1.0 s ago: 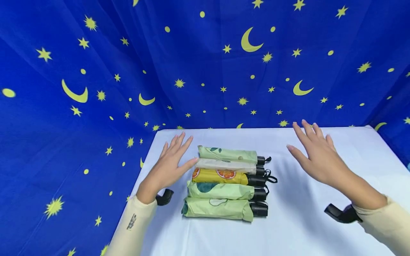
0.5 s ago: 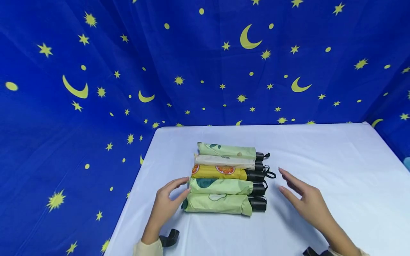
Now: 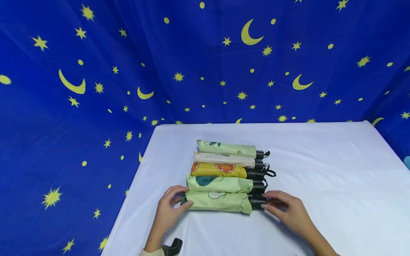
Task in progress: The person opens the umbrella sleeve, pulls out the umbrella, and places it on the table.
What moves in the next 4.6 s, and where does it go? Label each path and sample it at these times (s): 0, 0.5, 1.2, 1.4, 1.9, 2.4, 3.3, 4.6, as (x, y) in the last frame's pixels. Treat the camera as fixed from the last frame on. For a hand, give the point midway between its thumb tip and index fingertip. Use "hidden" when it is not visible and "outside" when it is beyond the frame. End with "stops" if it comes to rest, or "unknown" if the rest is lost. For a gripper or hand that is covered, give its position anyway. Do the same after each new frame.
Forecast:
light green avocado-print umbrella sleeve: (217, 202) (217, 202) (217, 202) (217, 202) (217, 199) (222, 190) (225, 187) (222, 190)
black folded umbrella with green striped end: (257, 203) (257, 202) (257, 202) (257, 203) (260, 201) (269, 193) (279, 187) (278, 191)
left hand: (189, 196) (188, 199) (188, 200) (188, 199) (186, 196) (189, 186) (197, 184) (192, 188)
right hand: (263, 202) (261, 204) (259, 203) (260, 203) (263, 203) (270, 195) (278, 187) (278, 192)

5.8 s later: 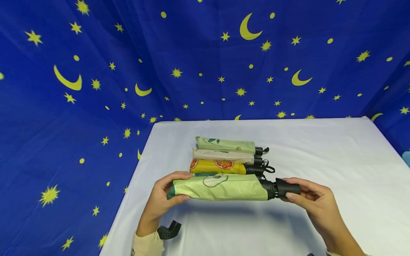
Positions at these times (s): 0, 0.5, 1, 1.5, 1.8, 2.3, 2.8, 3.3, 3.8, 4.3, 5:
light green avocado-print umbrella sleeve: (219, 188) (216, 188) (213, 189) (211, 188) (207, 190) (204, 190) (201, 192) (199, 191) (196, 191) (194, 191) (189, 190)
black folded umbrella with green striped end: (278, 188) (278, 191) (276, 191) (273, 191) (272, 193) (274, 196) (272, 194) (273, 191) (274, 193) (277, 194) (287, 195)
left hand: (187, 187) (183, 188) (180, 189) (177, 189) (175, 188) (172, 190) (169, 189) (166, 189) (163, 190) (160, 189) (156, 189)
right hand: (286, 189) (289, 189) (294, 189) (296, 189) (299, 189) (304, 188) (306, 188) (312, 188) (316, 189) (324, 190) (339, 193)

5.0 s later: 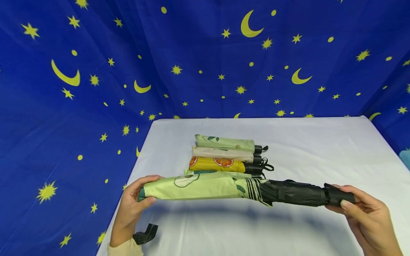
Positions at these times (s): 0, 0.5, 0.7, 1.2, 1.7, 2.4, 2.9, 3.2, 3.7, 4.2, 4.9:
light green avocado-print umbrella sleeve: (188, 188) (184, 187) (182, 188) (189, 195) (195, 196) (202, 199) stops
black folded umbrella with green striped end: (290, 193) (294, 190) (293, 193) (288, 202) (293, 202) (282, 199) stops
light green umbrella sleeve with large teal patch: (215, 173) (215, 173) (215, 173) (215, 173) (215, 173) (215, 173) (215, 173) (215, 173) (221, 173) (221, 169) (242, 132)
black folded umbrella with yellow end: hidden hidden (256, 181) (256, 181) (256, 181) (256, 181) (256, 181) (256, 181) (257, 183) (261, 183) (278, 181)
left hand: (155, 186) (149, 188) (151, 189) (160, 196) (166, 198) (171, 197) (183, 172) (188, 172) (191, 178) (188, 177) (183, 171)
right hand: (337, 192) (346, 196) (345, 198) (330, 205) (329, 206) (323, 206) (285, 182) (258, 179) (253, 183) (255, 184) (273, 181)

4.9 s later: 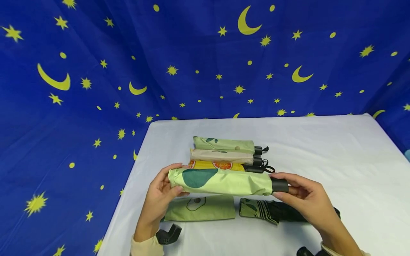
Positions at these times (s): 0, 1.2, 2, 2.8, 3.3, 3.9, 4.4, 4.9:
light green umbrella sleeve with large teal patch: (220, 181) (218, 190) (213, 190) (208, 192) (205, 194) (203, 195) (200, 195) (199, 196)
black folded umbrella with yellow end: (279, 186) (280, 193) (281, 194) (279, 194) (278, 194) (280, 196) (280, 196) (283, 197)
left hand: (180, 176) (184, 190) (179, 189) (175, 191) (172, 192) (168, 193) (166, 194) (163, 194)
right hand: (274, 186) (275, 193) (284, 192) (290, 192) (300, 192) (311, 194) (318, 194) (325, 193)

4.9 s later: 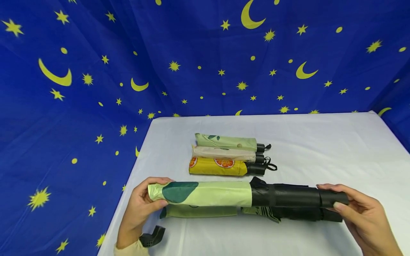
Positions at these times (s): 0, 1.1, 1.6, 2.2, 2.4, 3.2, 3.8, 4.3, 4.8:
light green umbrella sleeve with large teal patch: (201, 193) (188, 177) (199, 181) (205, 183) stops
black folded umbrella with yellow end: (287, 196) (294, 174) (282, 180) (277, 184) stops
yellow orange-print umbrella sleeve: (218, 166) (218, 166) (218, 166) (218, 166) (218, 166) (217, 167) (218, 161) (220, 161) (222, 177)
black folded umbrella: (256, 169) (256, 169) (256, 169) (256, 169) (256, 169) (256, 169) (260, 163) (274, 163) (276, 180)
left hand: (164, 191) (156, 183) (172, 182) (176, 179) (182, 169) (196, 164) (194, 158) (190, 160) (192, 174)
right hand: (329, 192) (348, 187) (320, 185) (317, 186) (305, 175) (258, 169) (264, 164) (276, 161) (273, 179)

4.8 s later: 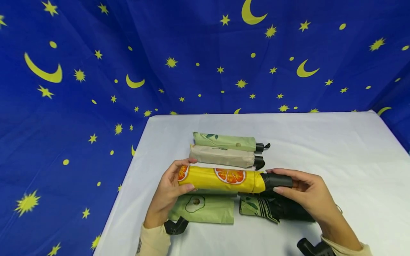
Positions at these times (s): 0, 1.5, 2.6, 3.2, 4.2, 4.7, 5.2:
yellow orange-print umbrella sleeve: (221, 179) (217, 186) (212, 187) (212, 187) (208, 186) (206, 186) (203, 186)
left hand: (190, 175) (195, 183) (190, 184) (187, 184) (180, 183) (175, 181) (173, 180)
right hand: (273, 180) (277, 187) (285, 188) (289, 186) (297, 186) (301, 186) (305, 187)

